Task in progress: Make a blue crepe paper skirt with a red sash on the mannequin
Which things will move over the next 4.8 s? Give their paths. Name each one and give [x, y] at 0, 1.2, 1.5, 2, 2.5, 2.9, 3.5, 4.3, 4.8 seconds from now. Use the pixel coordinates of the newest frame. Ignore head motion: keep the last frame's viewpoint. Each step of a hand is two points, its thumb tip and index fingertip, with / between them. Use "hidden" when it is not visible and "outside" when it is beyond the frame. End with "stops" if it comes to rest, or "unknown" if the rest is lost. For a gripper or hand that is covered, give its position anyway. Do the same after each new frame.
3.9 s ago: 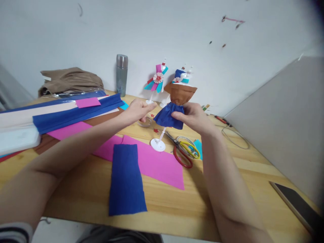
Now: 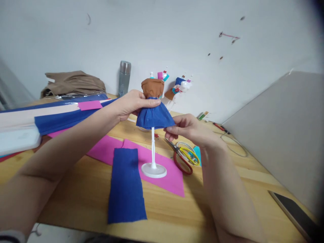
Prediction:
mini mannequin with brown top and blue skirt: [153, 116] [153, 115] [153, 116] [153, 109] [164, 106] [163, 101] [154, 94] [158, 97] [160, 97]
scissors with red and yellow handles: [181, 155] [181, 155] [181, 155] [181, 155] [181, 155] [181, 155] [181, 155] [194, 147] [184, 129]
left hand: [162, 102]/[154, 109] [164, 101]/[151, 109] [162, 103]/[151, 110] [159, 80]/[149, 103] [155, 112]/[150, 116] [159, 117]/[153, 123] [155, 110]/[154, 114] [159, 110]/[155, 117] [160, 109]/[157, 118]
right hand: [163, 132]/[168, 135] [166, 115]/[169, 124] [165, 123]/[172, 131] [147, 141]/[154, 145] [155, 131]/[151, 133] [151, 123]/[146, 127] [174, 128]/[174, 130] [188, 151]/[187, 139] [176, 130]/[162, 134]

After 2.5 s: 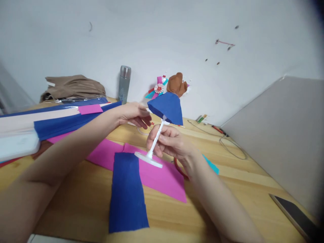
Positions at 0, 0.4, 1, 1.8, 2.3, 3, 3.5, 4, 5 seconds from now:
mini mannequin with brown top and blue skirt: [166, 111] [164, 106] [154, 98] [159, 102] [161, 102] [161, 101] [162, 99] [158, 101] [160, 101]
scissors with red and yellow handles: [180, 169] [180, 169] [180, 169] [196, 151] [185, 134] [178, 135] [178, 133] [186, 133] hidden
left hand: [156, 116]/[151, 120] [161, 122]/[154, 128] [156, 114]/[155, 118] [160, 114]/[156, 121] [162, 114]/[158, 122] [162, 112]/[158, 120] [163, 111]/[157, 119] [161, 113]/[156, 121] [157, 119]/[150, 121]
right hand: [158, 137]/[153, 138] [152, 128]/[148, 131] [175, 132]/[175, 134] [189, 155]/[187, 143] [178, 135]/[163, 139] [178, 139]/[160, 140] [181, 133]/[161, 140] [185, 137]/[166, 138] unknown

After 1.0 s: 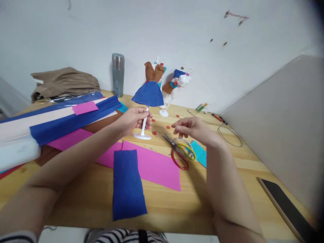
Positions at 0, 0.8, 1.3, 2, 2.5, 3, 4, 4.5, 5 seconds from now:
mini mannequin with brown top and blue skirt: [149, 97] [154, 100] [156, 101] [156, 100] [157, 98] [153, 100] [156, 98] [155, 101] [157, 103]
scissors with red and yellow handles: [179, 150] [191, 147] [181, 134] [174, 135] [174, 133] [181, 133] hidden hidden hidden
right hand: [171, 130]/[171, 131] [185, 149]/[184, 137] [173, 135]/[160, 136] [173, 139]/[157, 138] [176, 135]/[158, 139] [181, 138]/[163, 136] unknown

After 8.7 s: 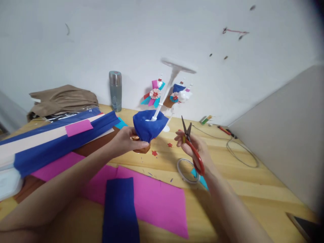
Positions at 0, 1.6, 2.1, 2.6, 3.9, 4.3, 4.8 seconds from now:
mini mannequin with brown top and blue skirt: [151, 124] hidden hidden hidden [163, 143] [165, 146] [166, 146]
scissors with red and yellow handles: [190, 144] [196, 164] [202, 163] [193, 167] [181, 175] stops
right hand: [180, 143]/[177, 135] [176, 162]/[174, 144] [181, 164]/[179, 152] [178, 167]/[170, 150] [171, 157]/[175, 138] [174, 151]/[185, 158] [180, 152]/[179, 147]

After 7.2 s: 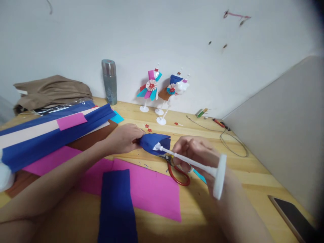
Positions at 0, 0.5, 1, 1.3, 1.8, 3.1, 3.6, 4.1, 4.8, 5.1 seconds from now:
mini mannequin with brown top and blue skirt: [157, 145] [149, 148] [147, 148] [150, 145] [153, 135] [153, 126] [150, 129] [145, 135] [148, 138] [147, 136]
left hand: [142, 142]/[145, 142] [136, 131]/[137, 131] [133, 132]/[137, 131] [130, 130]/[144, 127] [130, 121]/[136, 95] [144, 133]/[136, 137] [150, 135]/[150, 119] [150, 131]/[147, 127] [154, 139]/[153, 132] [153, 136]/[150, 130]
right hand: [188, 143]/[176, 152] [156, 180]/[161, 166] [157, 173]/[155, 163] [159, 171]/[157, 163] [158, 161]/[155, 154] [149, 148]/[149, 141] [146, 152]/[148, 149] [156, 146]/[156, 149] [160, 143]/[160, 145] [160, 143]/[159, 139]

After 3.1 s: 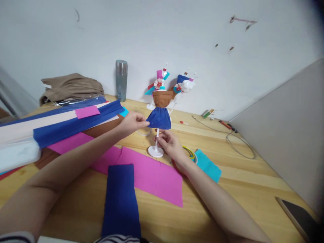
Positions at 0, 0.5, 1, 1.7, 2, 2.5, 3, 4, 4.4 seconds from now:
mini mannequin with brown top and blue skirt: [160, 118] [157, 120] [152, 125] [156, 126] [154, 124] [163, 128] [168, 127] [169, 130] [167, 131]
left hand: [151, 123]/[144, 127] [158, 122]/[158, 111] [157, 119]/[154, 117] [161, 126]/[160, 121] [160, 123]/[158, 119] [165, 137]/[164, 120] [162, 138]/[161, 123] [163, 141]/[158, 140] [165, 141]/[160, 137]
right hand: [155, 138]/[155, 133] [152, 141]/[154, 140] [162, 136]/[161, 139] [166, 131]/[166, 134] [166, 131]/[165, 128] [162, 132]/[162, 119] [173, 121]/[173, 117] [171, 125]/[173, 119] [169, 126]/[172, 120]

